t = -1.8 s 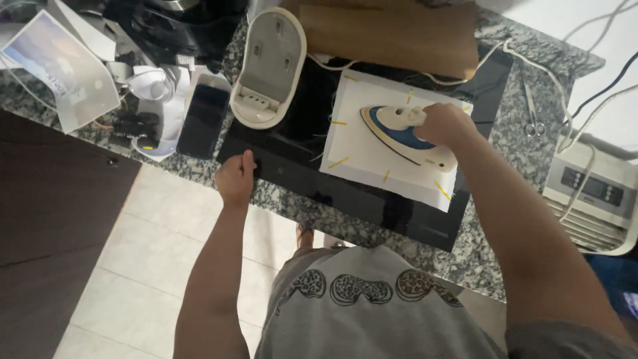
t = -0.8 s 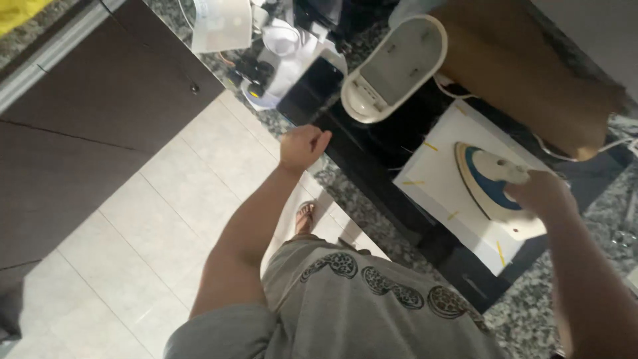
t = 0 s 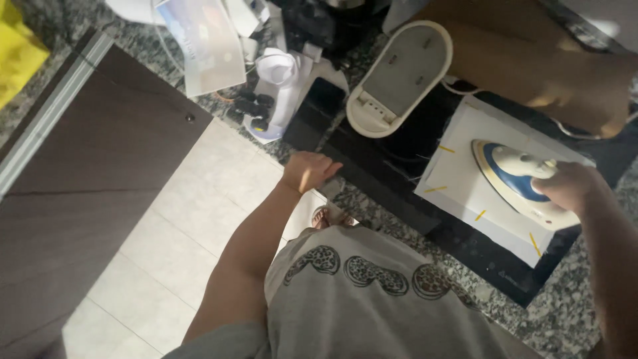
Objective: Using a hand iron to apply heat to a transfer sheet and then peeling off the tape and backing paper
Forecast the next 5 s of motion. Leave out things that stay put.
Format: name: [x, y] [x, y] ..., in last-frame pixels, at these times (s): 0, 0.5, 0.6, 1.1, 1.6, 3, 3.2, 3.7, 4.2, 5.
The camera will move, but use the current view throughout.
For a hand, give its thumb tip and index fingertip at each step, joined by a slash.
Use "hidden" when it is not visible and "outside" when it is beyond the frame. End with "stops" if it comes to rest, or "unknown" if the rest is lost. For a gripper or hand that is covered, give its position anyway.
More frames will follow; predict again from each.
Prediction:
left hand: [341, 165]/[320, 173] [337, 162]/[319, 164] [333, 160]/[313, 159] [335, 159]/[316, 169] stops
right hand: [533, 181]/[550, 176] [526, 179]/[539, 172] [527, 179]/[538, 171] [548, 180]/[546, 178] [545, 180]/[545, 174] [543, 179]/[545, 174] [543, 178]/[542, 164] [548, 181]/[544, 175] [547, 181]/[546, 181] [543, 180]/[545, 179]

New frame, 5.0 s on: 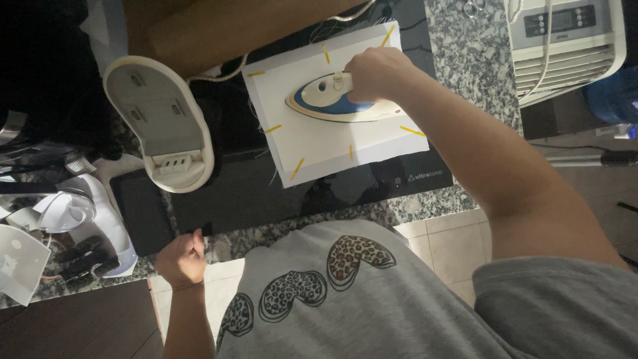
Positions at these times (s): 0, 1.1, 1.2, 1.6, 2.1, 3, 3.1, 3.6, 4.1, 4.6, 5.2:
right hand: [355, 92]/[360, 87] [355, 92]/[346, 70] [360, 91]/[357, 85] [359, 91]/[363, 88] [357, 93]/[358, 83] [358, 92]/[365, 88] [357, 91]/[356, 84] [357, 92]/[362, 87] stops

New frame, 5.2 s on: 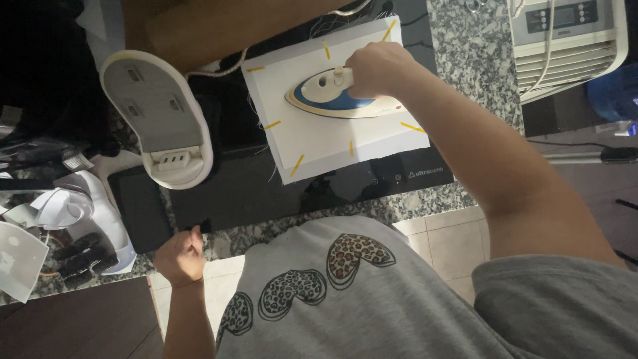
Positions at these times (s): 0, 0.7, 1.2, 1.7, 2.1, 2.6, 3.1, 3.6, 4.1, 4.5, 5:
right hand: [360, 88]/[362, 82] [360, 87]/[360, 81] [358, 88]/[361, 82] [358, 86]/[348, 67] [357, 86]/[348, 67] [359, 88]/[352, 72] [358, 88]/[363, 83] [357, 89]/[359, 81] [360, 88]/[362, 85] stops

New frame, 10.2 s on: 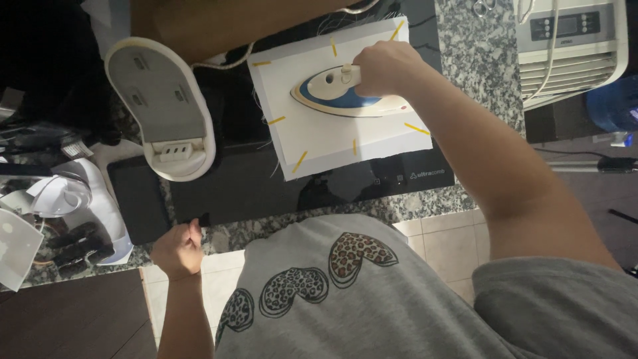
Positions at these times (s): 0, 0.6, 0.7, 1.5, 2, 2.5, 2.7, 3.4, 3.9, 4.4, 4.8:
white and blue hand iron: [347, 91] [347, 91] [347, 91] [346, 90] [347, 91] [348, 92] [349, 91] [246, 68] [100, 117] [118, 119] [136, 113]
right hand: [369, 86]/[373, 84] [367, 87]/[372, 84] [369, 88]/[372, 85] [367, 86]/[372, 83] [369, 85]/[371, 86] [366, 87]/[372, 83] [365, 89]/[369, 83] [256, 80]/[255, 73] [82, 137]/[96, 135] [99, 133]/[108, 138] [111, 132]/[98, 117]

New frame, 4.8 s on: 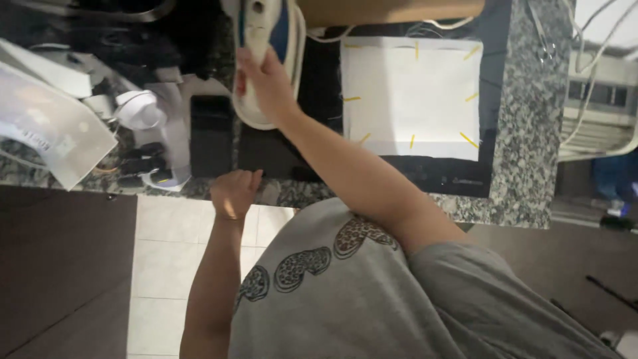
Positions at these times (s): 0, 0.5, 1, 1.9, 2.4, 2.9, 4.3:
left hand: [261, 172]/[247, 191] [256, 171]/[243, 189] [256, 168]/[247, 183] [362, 129]/[366, 120] [365, 140]/[361, 127] [370, 133]/[366, 130] [350, 127]/[359, 121]
right hand: [242, 57]/[233, 42] [236, 54]/[243, 59] [315, 144]/[321, 139] [379, 127]/[376, 126] [377, 130]/[373, 131] [373, 134]/[372, 126] [399, 171]/[409, 161]

